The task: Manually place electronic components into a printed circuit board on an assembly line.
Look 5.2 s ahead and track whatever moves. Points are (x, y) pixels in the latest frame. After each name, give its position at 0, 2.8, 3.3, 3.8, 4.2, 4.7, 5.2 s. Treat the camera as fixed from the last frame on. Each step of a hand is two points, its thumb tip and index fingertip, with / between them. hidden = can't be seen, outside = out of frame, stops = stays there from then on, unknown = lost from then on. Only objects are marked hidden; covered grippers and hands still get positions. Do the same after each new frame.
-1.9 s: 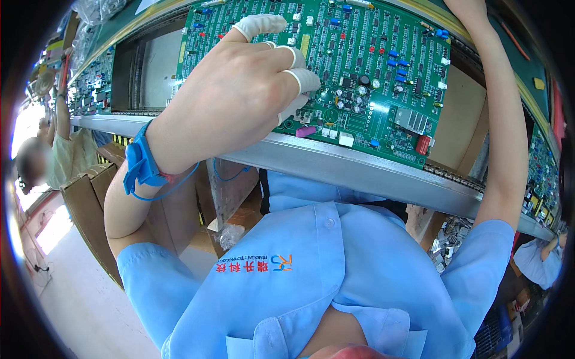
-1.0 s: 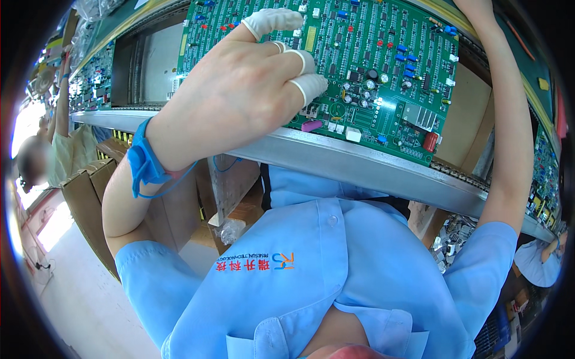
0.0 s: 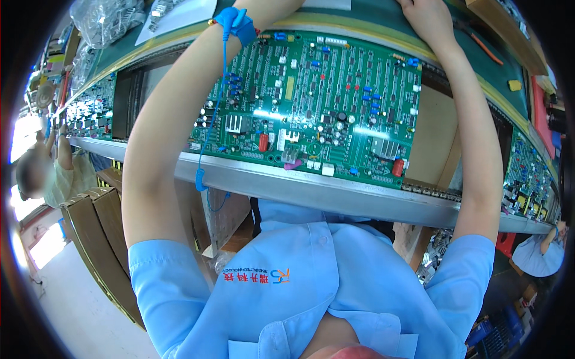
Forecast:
black cylindrical capacitor: hidden hidden (459, 119) (401, 150) (344, 152) (342, 155) (339, 155)
left hand: outside (301, 144)/(320, 119) (305, 134)/(306, 129) (302, 132)/(320, 100) (238, 140)/(235, 121) (218, 136)/(216, 126) (218, 135)/(217, 124)

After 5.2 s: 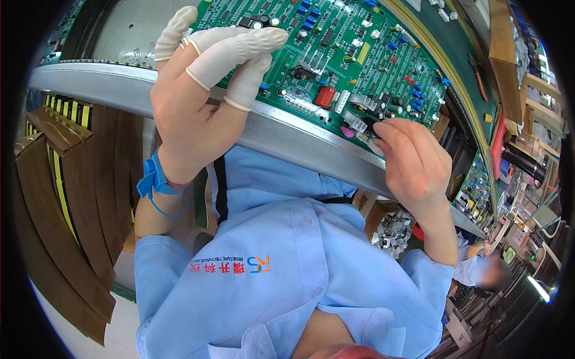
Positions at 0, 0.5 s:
left hand: (253, 58)/(266, 40) (149, 21)/(142, 4)
right hand: (384, 140)/(380, 124) (481, 264)/(486, 252)

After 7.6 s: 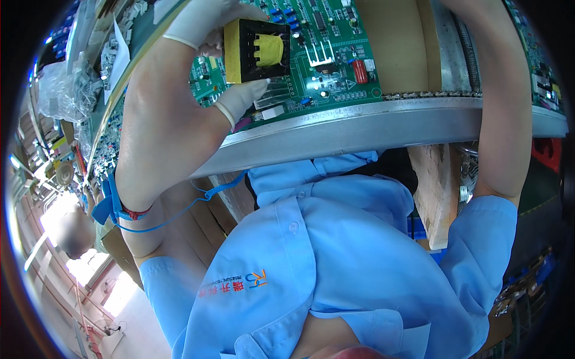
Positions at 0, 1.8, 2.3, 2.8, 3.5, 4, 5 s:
green circuit board: (301, 45) (301, 45) (301, 45) (295, 2) (324, 41) (421, 29) (502, 45)
green circuit board: (205, 79) (205, 79) (205, 79) (205, 79) (205, 79) (172, 105) (250, 53)
yellow and black transformer: (257, 51) (288, 58) (297, 62) (401, 48) (541, 82) stops
left hand: (247, 88)/outside (328, 110)/outside (310, 109)/(302, 4) (338, 70)/(359, 22) (130, 174)/(115, 158) (152, 137)/(140, 121) (124, 53)/(121, 44)

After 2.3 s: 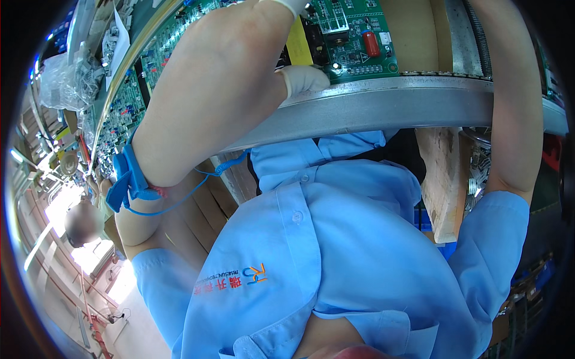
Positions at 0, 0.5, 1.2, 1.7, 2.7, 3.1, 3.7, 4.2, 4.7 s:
green circuit board: (328, 22) outside (333, 15) (434, 10) (515, 36) hidden hidden hidden hidden
green circuit board: (162, 56) (162, 56) (162, 56) (177, 82) (245, 33) stops
yellow and black transformer: (301, 43) (410, 29) hidden hidden hidden hidden hidden hidden hidden
white plastic connector: hidden hidden hidden hidden outside outside outside outside (221, 96)
black box relay: hidden hidden hidden hidden hidden hidden hidden (123, 29) (94, 158)
left hand: (313, 86)/outside (342, 44)/outside (129, 161)/(115, 145) (150, 122)/(140, 106) (122, 40)/(120, 32) outside outside (122, 37)/(132, 11) (116, 159)/(97, 139)

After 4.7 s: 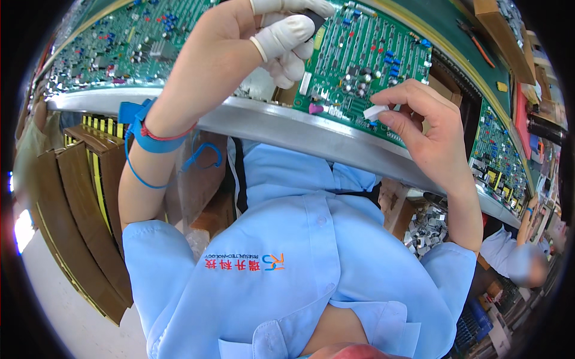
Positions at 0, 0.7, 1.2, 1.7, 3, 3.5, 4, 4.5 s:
white plastic connector: (376, 112) (362, 115) (370, 126) stops
black box relay: (312, 22) (300, 38) (339, 68) (347, 84) (357, 88) stops
left hand: (271, 58)/(325, 15) (296, 45)/(303, 29) (319, 71)/(346, 54) (327, 81)/(343, 70) outside outside outside outside
right hand: (383, 116)/(379, 99) (371, 121)/(370, 112) (384, 127)/(383, 100) (422, 112)/(421, 92) (445, 87)/(446, 71) unknown

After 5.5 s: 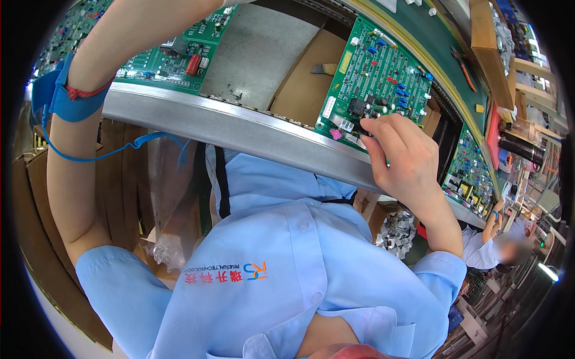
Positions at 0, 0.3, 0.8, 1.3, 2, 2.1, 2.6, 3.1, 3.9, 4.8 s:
small heatsink with transistor: hidden hidden (295, 33) (308, 16) (343, 67) (344, 80) hidden hidden hidden (366, 114)
aluminium heatsink with black chip: hidden hidden hidden hidden hidden (438, 238) (467, 197) (467, 193) (465, 192) (399, 149)
left hand: outside (261, 2)/outside (302, 48)/(304, 29) (325, 5)/(303, 16) (328, 73)/(358, 49) (322, 80)/(353, 69) (337, 105)/(389, 86) (356, 104)/(403, 76) (365, 119)/(427, 95) (352, 98)/(399, 59)
right hand: (367, 139)/(366, 126) (365, 136)/(363, 120) (469, 155)/(477, 144) (407, 228)/(412, 226) (421, 235)/(426, 233) (440, 240)/(443, 236) (473, 207)/(480, 194) (470, 206)/(477, 191) (468, 204)/(477, 189) (410, 162)/(418, 144)

